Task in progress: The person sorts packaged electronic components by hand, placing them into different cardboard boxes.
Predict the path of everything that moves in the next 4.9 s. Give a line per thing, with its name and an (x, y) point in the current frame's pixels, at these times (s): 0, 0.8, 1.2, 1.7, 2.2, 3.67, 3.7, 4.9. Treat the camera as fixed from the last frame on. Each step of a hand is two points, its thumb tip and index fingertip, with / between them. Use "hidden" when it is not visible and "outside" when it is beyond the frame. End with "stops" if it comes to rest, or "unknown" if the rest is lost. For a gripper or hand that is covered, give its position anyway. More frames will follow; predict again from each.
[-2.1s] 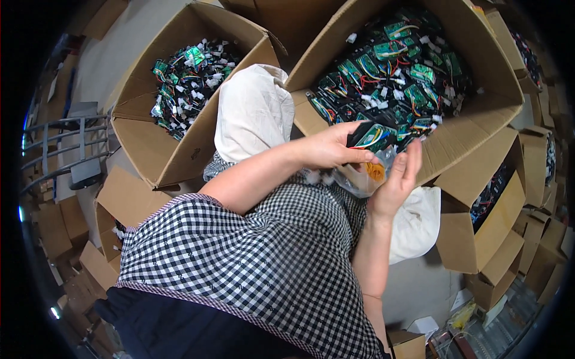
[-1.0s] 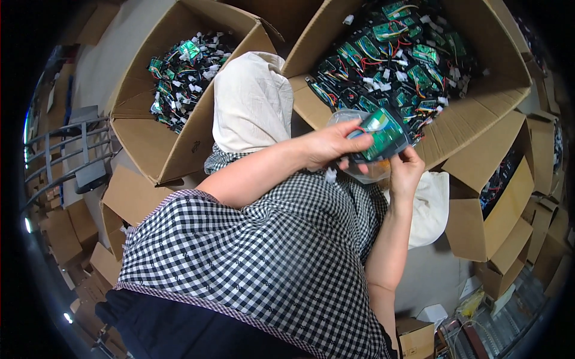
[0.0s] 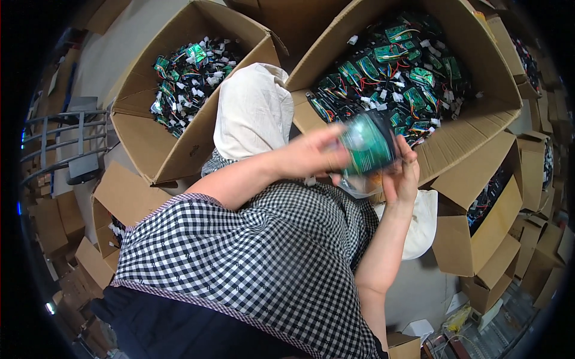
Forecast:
black display module with green circuit board and wires: hidden (402, 118) (389, 139) (425, 140) (383, 127) (372, 141) (373, 140) (377, 124)
black display module with green circuit board and wires: hidden hidden (371, 137) (363, 108) (379, 120) (374, 146) (375, 146) (381, 129)
left hand: (350, 165)/(357, 155) (338, 91)/(337, 88) (376, 128)/(363, 140) (352, 120)/(350, 120) (378, 138)/(374, 114) (368, 139)/(367, 136) (369, 139)/(367, 136) (368, 124)/(374, 123)
right hand: (407, 152)/(392, 129) (393, 129)/(400, 121) (385, 145)/(389, 140) (435, 151)/(440, 141) (403, 137)/(413, 124) (379, 159)/(383, 156) (380, 159)/(383, 157) (410, 185)/(407, 154)

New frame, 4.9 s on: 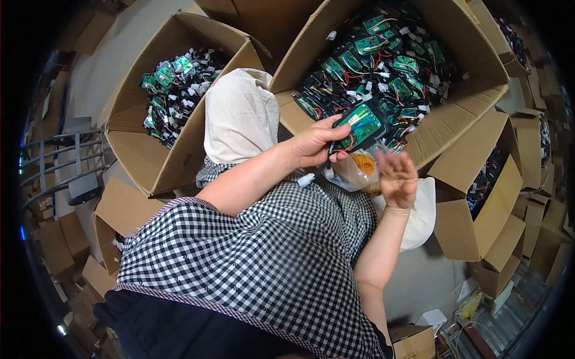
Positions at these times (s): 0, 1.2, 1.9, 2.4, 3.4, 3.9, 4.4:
black display module with green circuit board and wires: hidden (409, 111) (424, 96) (377, 119) (338, 121) (344, 140) (346, 159)
black display module with green circuit board and wires: hidden hidden (385, 70) (375, 109) (342, 126) (355, 141) (346, 163)
left hand: (349, 128)/(357, 126) (302, 64)/(299, 49) (384, 72)/(378, 64) (375, 122)/(383, 103) (329, 122)/(334, 125) (327, 135)/(349, 148) (340, 173)/(347, 156)
right hand: (398, 187)/(393, 155) (409, 115)/(415, 109) (420, 110)/(416, 102) (392, 118)/(407, 96) (366, 152)/(367, 149) (375, 167)/(374, 159) (355, 159)/(370, 123)

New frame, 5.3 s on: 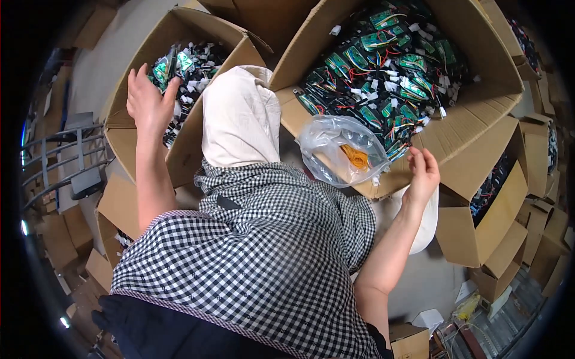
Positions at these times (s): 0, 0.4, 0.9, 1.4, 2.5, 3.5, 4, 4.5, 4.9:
black display module with green circuit board and wires: hidden (389, 135) (412, 143) (357, 110) (328, 120) (387, 142) (462, 177) (444, 251) (433, 232)
black display module with green circuit board and wires: hidden (305, 88) (305, 96) (347, 108) (330, 125) (388, 148) (461, 180) (440, 253) hidden
left hand: (166, 76)/(143, 66) (309, 74)/(304, 75) (306, 105)/(297, 92) (355, 133)/(355, 102) (324, 128)/(324, 118) (385, 144)/(386, 133) (457, 176)/(460, 180) (440, 251)/(456, 244) (429, 218)/(442, 187)
right hand: (419, 152)/(421, 146) (381, 153)/(379, 148) (419, 161)/(424, 150) (377, 138)/(383, 132) (354, 148)/(358, 149) (399, 155)/(402, 153) (441, 263)/(442, 251) (475, 239)/(463, 219) (444, 256)/(459, 242)

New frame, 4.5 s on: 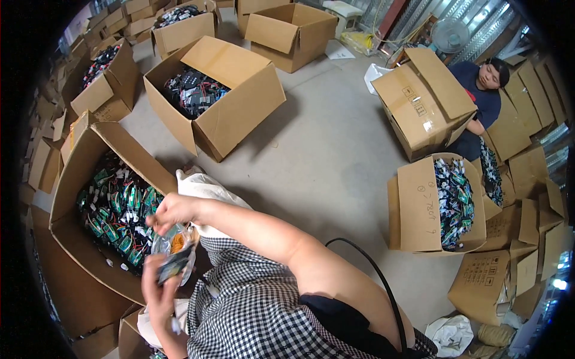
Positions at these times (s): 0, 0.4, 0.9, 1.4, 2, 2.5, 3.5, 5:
black display module with green circuit board and wires: (173, 265) (171, 275) outside hidden hidden hidden hidden hidden
black display module with green circuit board and wires: hidden hidden hidden (154, 253) (144, 267) (143, 318) (159, 331) (172, 325)
black display module with green circuit board and wires: hidden hidden hidden (128, 285) (125, 308) (141, 331) (161, 330) (175, 325)
left hand: (171, 276)/(161, 259) (163, 282)/(150, 265) outside (129, 286)/(126, 286) (129, 314)/(124, 310) (138, 328)/(120, 323) (160, 336)/(165, 329) (180, 337)/(172, 326)
right hand: (151, 237)/(160, 234) (171, 272)/(155, 263) (182, 270)/(181, 267) (157, 254)/(151, 251) (145, 264)/(143, 262) (136, 315)/(133, 309) (188, 281)/(187, 278) (162, 331)/(145, 312)

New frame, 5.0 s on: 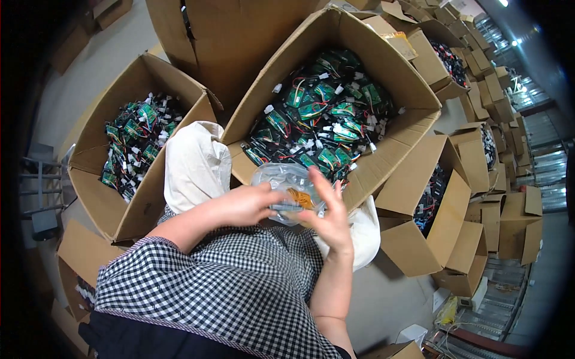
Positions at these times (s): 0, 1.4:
left hand: (269, 214)/(281, 200) (194, 168)/(193, 148)
right hand: (298, 215)/(313, 178) (381, 240)/(387, 234)

